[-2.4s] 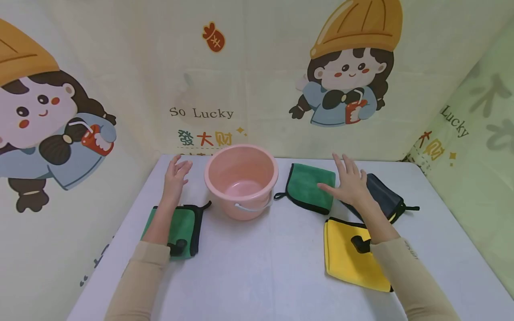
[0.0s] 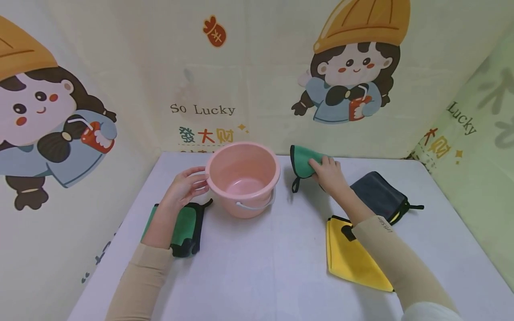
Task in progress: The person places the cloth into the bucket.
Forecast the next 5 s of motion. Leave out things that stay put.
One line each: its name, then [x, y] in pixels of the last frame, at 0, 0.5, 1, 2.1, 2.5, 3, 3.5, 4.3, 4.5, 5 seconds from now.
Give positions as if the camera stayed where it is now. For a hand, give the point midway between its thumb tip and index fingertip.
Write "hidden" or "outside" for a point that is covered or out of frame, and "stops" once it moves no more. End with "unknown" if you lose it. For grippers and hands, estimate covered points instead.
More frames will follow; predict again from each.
green cloth with black trim: [310, 163] [301, 146] [272, 141] [244, 159] [243, 161] [242, 164] [240, 169] [240, 172] [239, 172] [246, 179]
right hand: [313, 168] [304, 154] [279, 148] [246, 168] [242, 172] [236, 173] [234, 179] [235, 181] [235, 183] [235, 175]

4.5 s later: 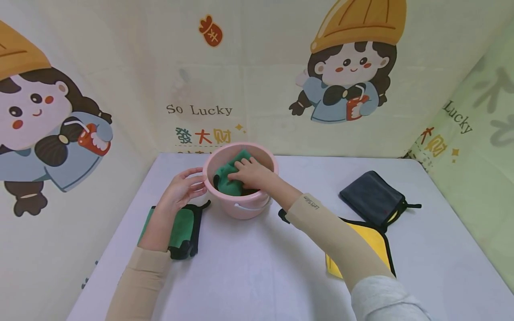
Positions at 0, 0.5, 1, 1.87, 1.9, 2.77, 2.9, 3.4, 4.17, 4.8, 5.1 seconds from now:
yellow cloth with black trim: [359, 252] [359, 252] [359, 252] [359, 252] [359, 252] [359, 252] [359, 252] [356, 249] [356, 241] [356, 214] [345, 195]
right hand: [233, 184] [233, 176] [276, 165] [344, 228] [345, 230] [349, 261] [349, 263] [351, 262] [358, 253] [359, 223] [350, 202]

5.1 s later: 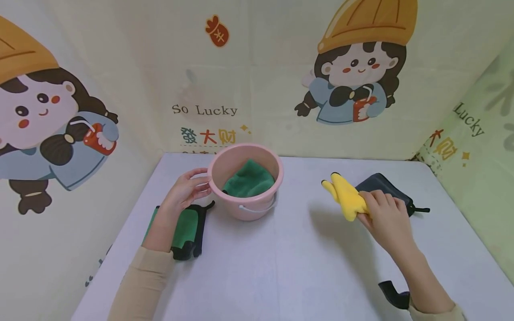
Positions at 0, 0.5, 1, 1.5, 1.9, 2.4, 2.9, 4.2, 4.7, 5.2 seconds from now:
yellow cloth with black trim: [353, 199] [327, 174] [292, 159] [265, 158] [250, 161] [243, 168] [242, 173] [245, 178] stops
right hand: [357, 206] [334, 180] [300, 164] [270, 160] [251, 164] [240, 172] [235, 176] [234, 177] [291, 156] [356, 165]

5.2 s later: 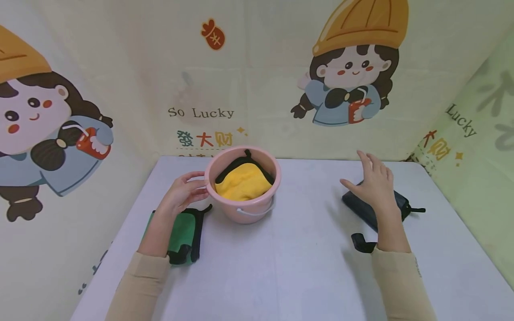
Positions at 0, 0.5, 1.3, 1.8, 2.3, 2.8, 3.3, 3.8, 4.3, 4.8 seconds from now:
dark gray cloth with yellow underside: [376, 204] [376, 204] [375, 203] [377, 201] [378, 199] [378, 194] [372, 178] [348, 160] [316, 151] [278, 158]
right hand: [353, 166] [371, 189] [369, 203] [371, 204] [374, 202] [377, 197] [373, 180] [351, 163] [319, 155] [280, 162]

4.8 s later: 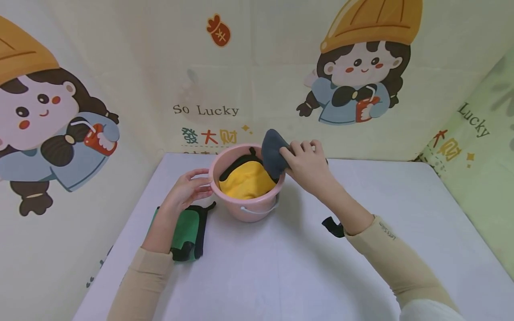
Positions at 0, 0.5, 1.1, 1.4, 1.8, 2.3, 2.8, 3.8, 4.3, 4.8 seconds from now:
dark gray cloth with yellow underside: [283, 157] [261, 163] [247, 167] [243, 168] [241, 169] [242, 172] stops
right hand: [284, 162] [257, 171] [242, 178] [236, 180] [234, 184] [235, 189] [238, 192] [287, 151] [281, 164] [281, 164]

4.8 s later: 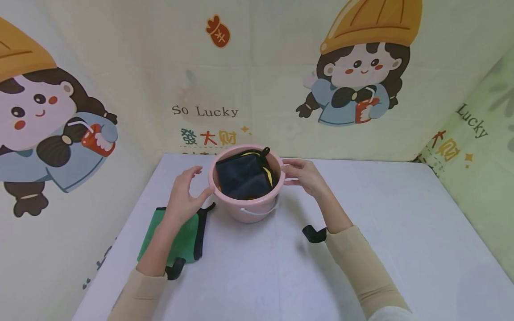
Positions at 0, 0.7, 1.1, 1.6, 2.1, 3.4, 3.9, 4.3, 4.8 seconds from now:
green cloth with black trim: [174, 235] [174, 235] [174, 235] [174, 234] [174, 231] [170, 212] [168, 184] [186, 169] [218, 164]
left hand: [205, 179] [184, 235] [174, 248] [170, 248] [168, 242] [161, 222] [161, 194] [180, 179] [217, 170]

